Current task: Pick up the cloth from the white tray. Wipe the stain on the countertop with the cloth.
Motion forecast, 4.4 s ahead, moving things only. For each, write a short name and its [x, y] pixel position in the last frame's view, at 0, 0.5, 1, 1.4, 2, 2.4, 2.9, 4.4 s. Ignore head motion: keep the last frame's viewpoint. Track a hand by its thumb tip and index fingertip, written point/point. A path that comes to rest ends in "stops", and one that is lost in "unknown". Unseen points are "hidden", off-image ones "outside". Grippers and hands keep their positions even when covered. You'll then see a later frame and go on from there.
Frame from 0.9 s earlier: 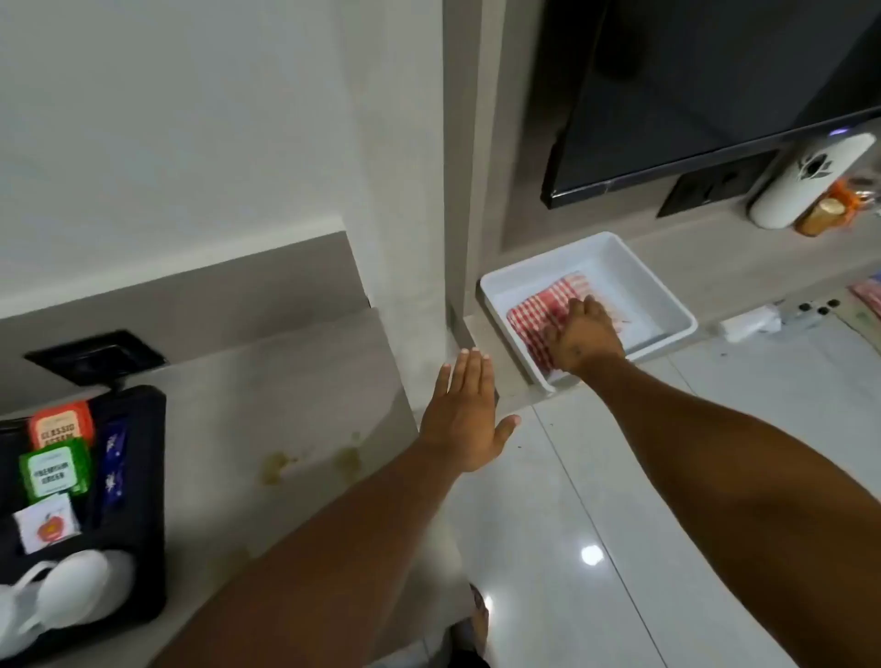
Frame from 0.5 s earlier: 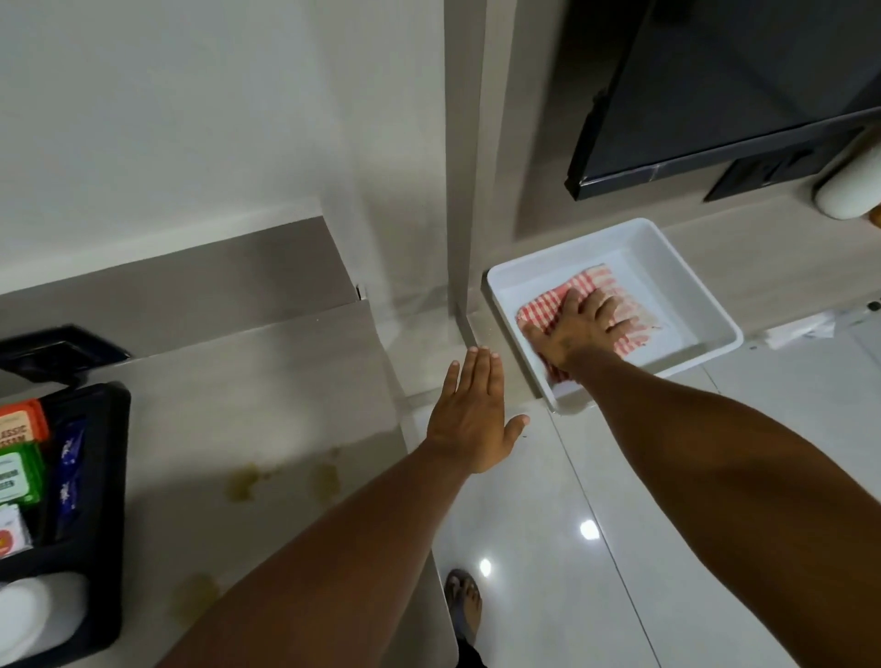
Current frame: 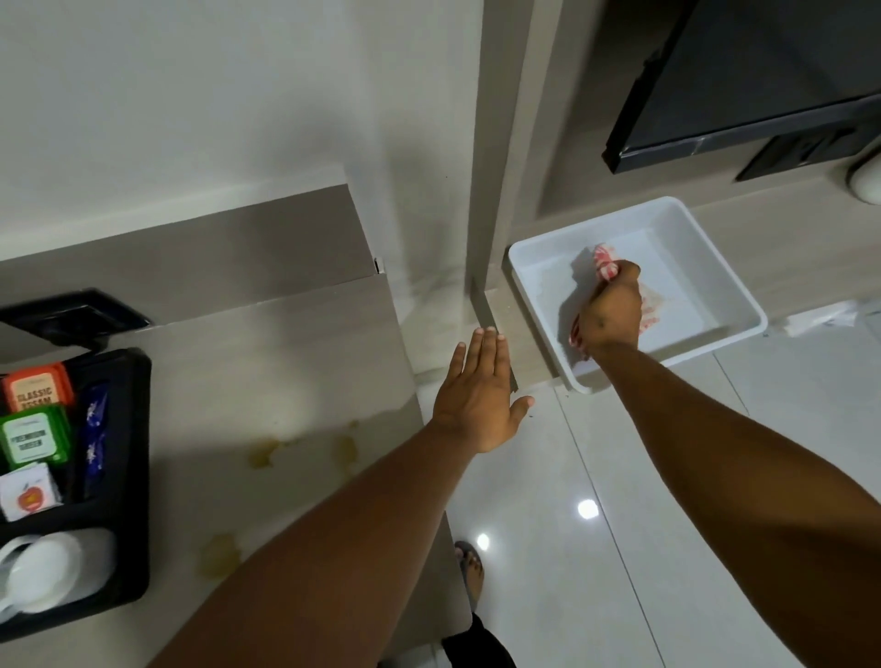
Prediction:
red and white checkered cloth: [614, 292] [526, 377] [315, 576] [319, 596] [342, 520] [333, 469] [316, 414] [283, 443]
left hand: [528, 394]/[498, 334] [393, 523]/[360, 447] outside/[170, 616] outside/[156, 612] outside/[158, 608] outside/[162, 607] outside/[163, 605] outside/[168, 605]
right hand: [594, 269]/[604, 265] [539, 379]/[539, 364] [305, 616]/[291, 578] [237, 597]/[308, 527] [287, 529]/[326, 470] [276, 480]/[313, 426] [265, 419]/[288, 375] [241, 456]/[254, 407]

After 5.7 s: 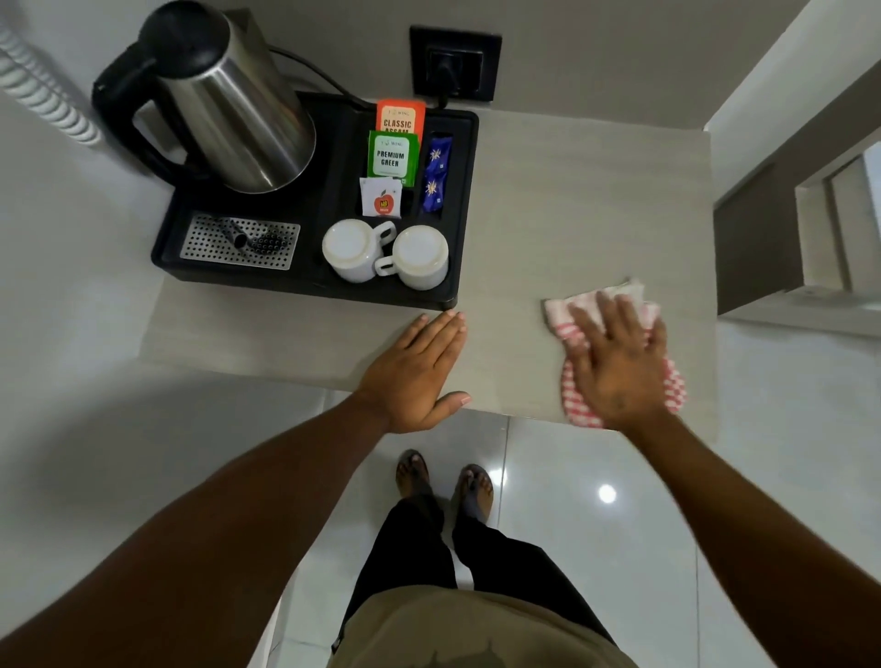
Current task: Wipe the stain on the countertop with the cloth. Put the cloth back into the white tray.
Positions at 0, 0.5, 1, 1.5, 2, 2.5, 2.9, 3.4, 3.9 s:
red and white checkered cloth: [613, 353] [609, 374] [558, 297] [665, 186] [550, 309] [548, 370] [646, 334] [637, 318] outside
left hand: [466, 392]/[459, 327] [465, 392]/[459, 326] [471, 390]/[464, 324] [473, 394]/[469, 328] [474, 391]/[467, 327] [474, 393]/[466, 324] [480, 393]/[469, 322] [540, 366]/[528, 295] [705, 314]/[688, 241]
right hand: [575, 342]/[574, 316] [574, 359]/[580, 330] [519, 290]/[527, 259] [637, 158]/[653, 148] [507, 304]/[516, 272] [502, 364]/[511, 329] [608, 305]/[634, 280] [610, 284]/[617, 269] outside

